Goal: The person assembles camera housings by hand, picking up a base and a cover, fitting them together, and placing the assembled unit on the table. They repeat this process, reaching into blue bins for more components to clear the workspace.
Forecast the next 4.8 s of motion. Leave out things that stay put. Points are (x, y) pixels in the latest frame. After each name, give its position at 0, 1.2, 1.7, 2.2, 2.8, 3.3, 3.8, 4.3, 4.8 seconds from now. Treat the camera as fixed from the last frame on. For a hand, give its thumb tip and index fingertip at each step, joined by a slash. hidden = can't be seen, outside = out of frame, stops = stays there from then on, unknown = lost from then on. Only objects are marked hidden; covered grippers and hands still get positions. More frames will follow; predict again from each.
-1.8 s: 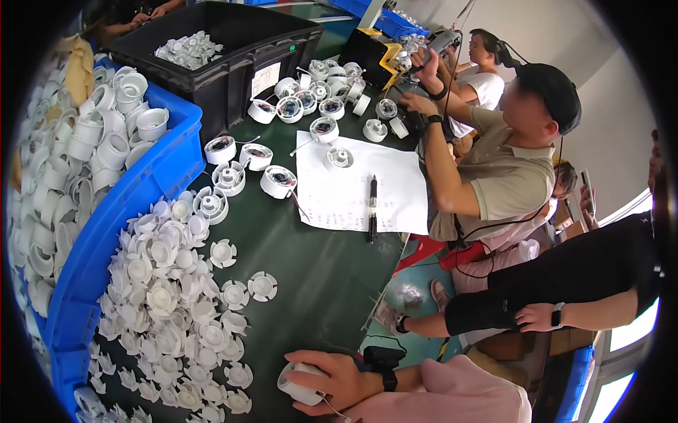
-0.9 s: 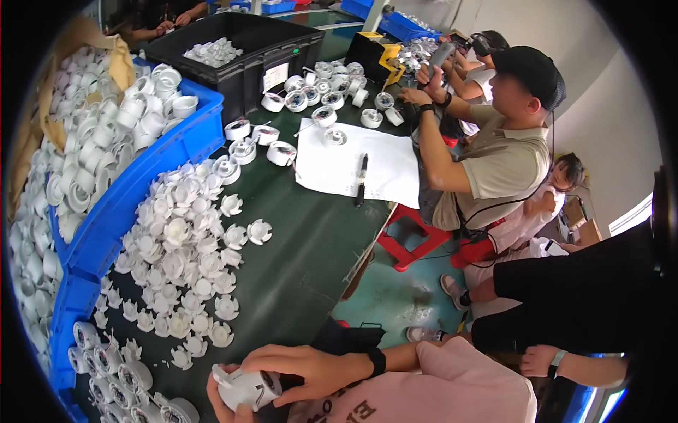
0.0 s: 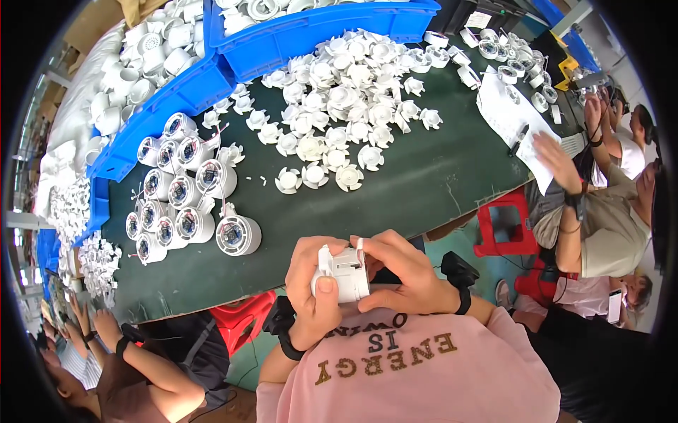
white wired motor base with cover: (353, 275) (361, 237) (293, 246) (216, 209) stops
white outer housing with bracket: (337, 276) (351, 227) (287, 240) (223, 210) stops
round white wired motor base: (469, 77) (469, 77) (477, 82) (431, 112) (446, 115) (442, 120) (297, 227) (296, 238) (337, 236)
white cylindrical cover: hidden hidden hidden hidden hidden hidden hidden outside (368, 238)
left hand: (329, 275)/(339, 247) (353, 250)/(338, 215) (275, 250)/(261, 229) unknown
right hand: (360, 309)/(356, 238) (355, 264)/(350, 216) (465, 87)/(478, 69) (438, 114)/(430, 91) (449, 120)/(445, 99) (437, 134)/(438, 100) (358, 50)/(355, 31) outside (367, 268)/(366, 208)

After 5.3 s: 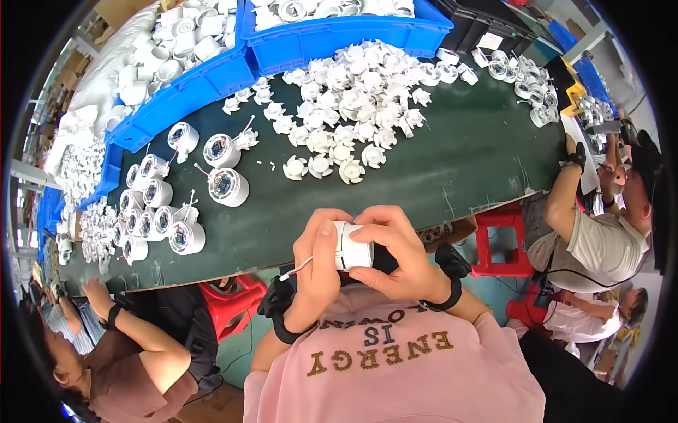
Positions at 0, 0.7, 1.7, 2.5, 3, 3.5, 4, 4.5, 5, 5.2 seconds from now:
round white wired motor base: (336, 245) (348, 253) (426, 198) (421, 205) (431, 200) (433, 196) (368, 211) (356, 239) (356, 228) (325, 228)
white cylindrical cover: (358, 246) (369, 257) (426, 185) (422, 192) (432, 189) (433, 183) (351, 209) (348, 238) (347, 224) (319, 223)
white outer housing with bracket: hidden hidden hidden hidden hidden (174, 43) (321, 215) (335, 238) (338, 220) (314, 218)
left hand: (326, 223)/(347, 222) (342, 236)/(356, 222) (211, 44)/(193, 33) (187, 32)/(189, 32) (211, 38)/(201, 44) (180, 27)/(175, 28) (306, 193)/(323, 172) (305, 223)/(328, 201) (337, 223)/(320, 194) (326, 228)/(309, 201)
right hand: (354, 276)/(357, 235) (358, 284)/(355, 222) (410, 205)/(441, 172) (402, 205)/(432, 182) (411, 207)/(441, 177) (417, 197)/(445, 168) (364, 229)/(355, 177) (353, 271)/(359, 207) (354, 253)/(359, 202) (401, 186)/(398, 146)

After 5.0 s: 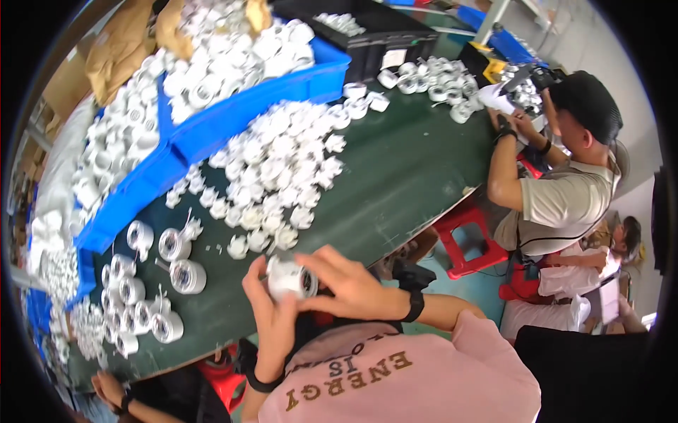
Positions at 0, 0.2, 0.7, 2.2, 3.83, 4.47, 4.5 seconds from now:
round white wired motor base: (303, 281) (281, 286) hidden (200, 304) stops
white cylindrical cover: (295, 279) (274, 283) hidden (204, 303) stops
white outer housing with bracket: (285, 278) (268, 280) hidden (207, 302) stops
round white wired motor base: hidden hidden hidden (399, 158) (368, 170) stops
bunch of round white motor bases: (424, 79) (424, 79) (431, 79) (390, 108) stops
left hand: (285, 281)/(265, 258) (279, 286)/(260, 265) (192, 322)/(184, 316) (189, 308)/(175, 305) (251, 289)/(240, 278) stops
right hand: (306, 304)/(297, 259) (333, 232)/(320, 197) (435, 69)/(446, 60) (394, 166)/(397, 146) (371, 176)/(368, 154) stops

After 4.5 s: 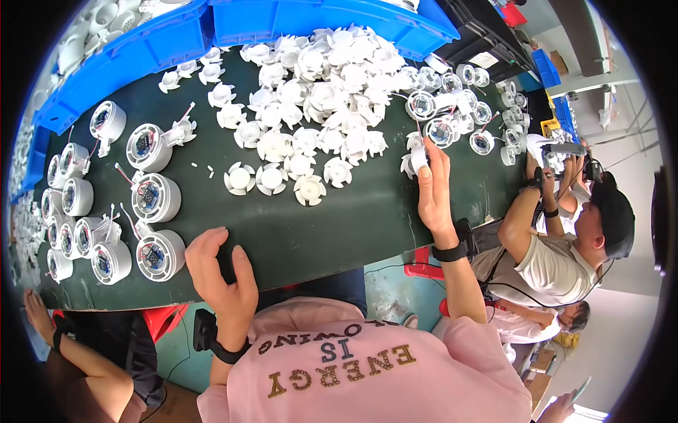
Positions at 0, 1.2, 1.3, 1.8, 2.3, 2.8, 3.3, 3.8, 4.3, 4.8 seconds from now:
round white wired motor base: (418, 158) (274, 295) (278, 296) (265, 275) (293, 306) (293, 327) (285, 266) (379, 230) (365, 223) (360, 311)
white cylindrical cover: hidden outside outside (313, 288) (318, 302) (307, 327) (294, 257) (379, 214) (363, 206) (341, 314)
white outer housing with bracket: hidden hidden hidden hidden hidden hidden hidden hidden (107, 17) (267, 292)
left hand: (232, 249)/(224, 233) (263, 288)/(271, 273) (256, 286)/(276, 262) (263, 259)/(265, 249) (289, 295)/(298, 276) (283, 333)/(295, 282) (278, 278)/(261, 228) (139, 47)/(129, 28) (130, 1)/(119, 24) (255, 287)/(250, 250)
right hand: (425, 168)/(429, 140) outside outside (311, 305)/(311, 255) (314, 312)/(308, 272) (311, 350)/(296, 288) (281, 306)/(309, 240) (362, 237)/(387, 199) (348, 234)/(390, 198) (348, 322)/(378, 257)

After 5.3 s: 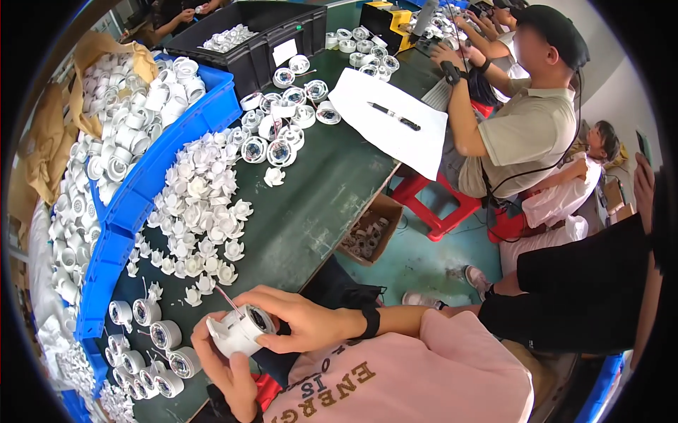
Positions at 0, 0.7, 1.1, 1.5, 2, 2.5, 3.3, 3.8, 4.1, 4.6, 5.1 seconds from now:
round white wired motor base: (255, 323) (274, 345) (294, 342) (312, 328) (323, 319) (328, 317) (321, 324) (310, 310) (311, 309) (276, 351) (299, 321)
white cylindrical cover: (246, 328) (269, 348) (289, 347) (307, 332) (319, 322) (324, 319) (316, 326) (302, 309) (304, 309) (269, 348) (295, 319)
white outer housing with bracket: (232, 334) (260, 352) (282, 350) (302, 334) (313, 324) (319, 320) (310, 326) (296, 306) (296, 309) (260, 344) (287, 315)
left hand: (234, 340)/(221, 325) (236, 356)/(242, 340) (251, 355)/(259, 343) (270, 343)/(275, 332) (281, 336)/(280, 325) (295, 327)/(293, 319) (285, 337)/(284, 328) (324, 317)/(272, 300) (318, 313)/(273, 293) (276, 350)/(241, 331) (287, 330)/(262, 312)
right hand: (264, 340)/(236, 300) (287, 361)/(268, 330) (308, 359)/(289, 328) (330, 343)/(308, 313) (345, 331)/(316, 305) (350, 332)/(317, 307) (341, 343)/(316, 316) (321, 330)/(308, 290) (317, 334)/(308, 287) (294, 348)/(273, 313) (316, 343)/(295, 296)

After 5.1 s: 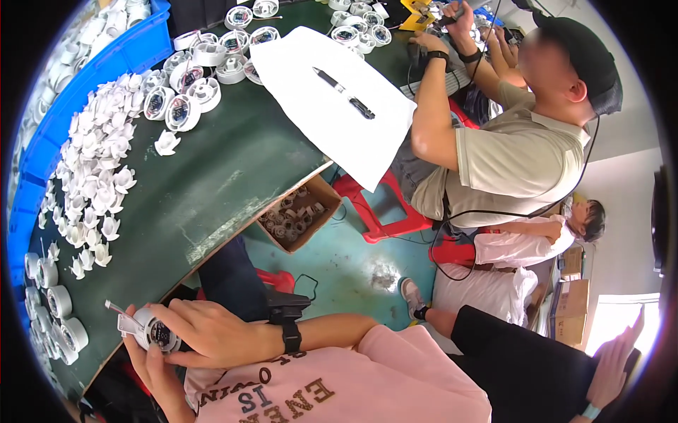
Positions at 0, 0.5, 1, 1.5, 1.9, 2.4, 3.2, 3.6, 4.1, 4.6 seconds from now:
round white wired motor base: (161, 333) (182, 339) (179, 351) (146, 338) (96, 347) (65, 329) stops
white cylindrical cover: (156, 330) (175, 340) (171, 353) (142, 335) (96, 345) (67, 328) stops
white outer housing with bracket: (146, 326) (165, 341) (161, 352) (136, 333) (94, 342) (70, 327) stops
round white wired motor base: (182, 112) (182, 112) (182, 112) (182, 112) (189, 107) (171, 149) (174, 138) (169, 146) (85, 295) (95, 329)
left hand: (147, 341)/(132, 307) (142, 342)/(148, 320) (136, 353)/(148, 334) (155, 335)/(124, 310) (92, 343)/(86, 330) (71, 336)/(66, 334) (102, 323)/(99, 320) (104, 323)/(100, 320) (99, 306)/(86, 278) (91, 321)/(87, 304)
right hand: (177, 362)/(156, 306) (192, 363)/(181, 319) (190, 380)/(174, 328) (152, 354)/(140, 317) (197, 128)/(181, 101) (180, 151)/(170, 121) (179, 139)/(175, 112) (177, 143)/(168, 119) (98, 299)/(58, 269) (126, 13)/(135, 8)

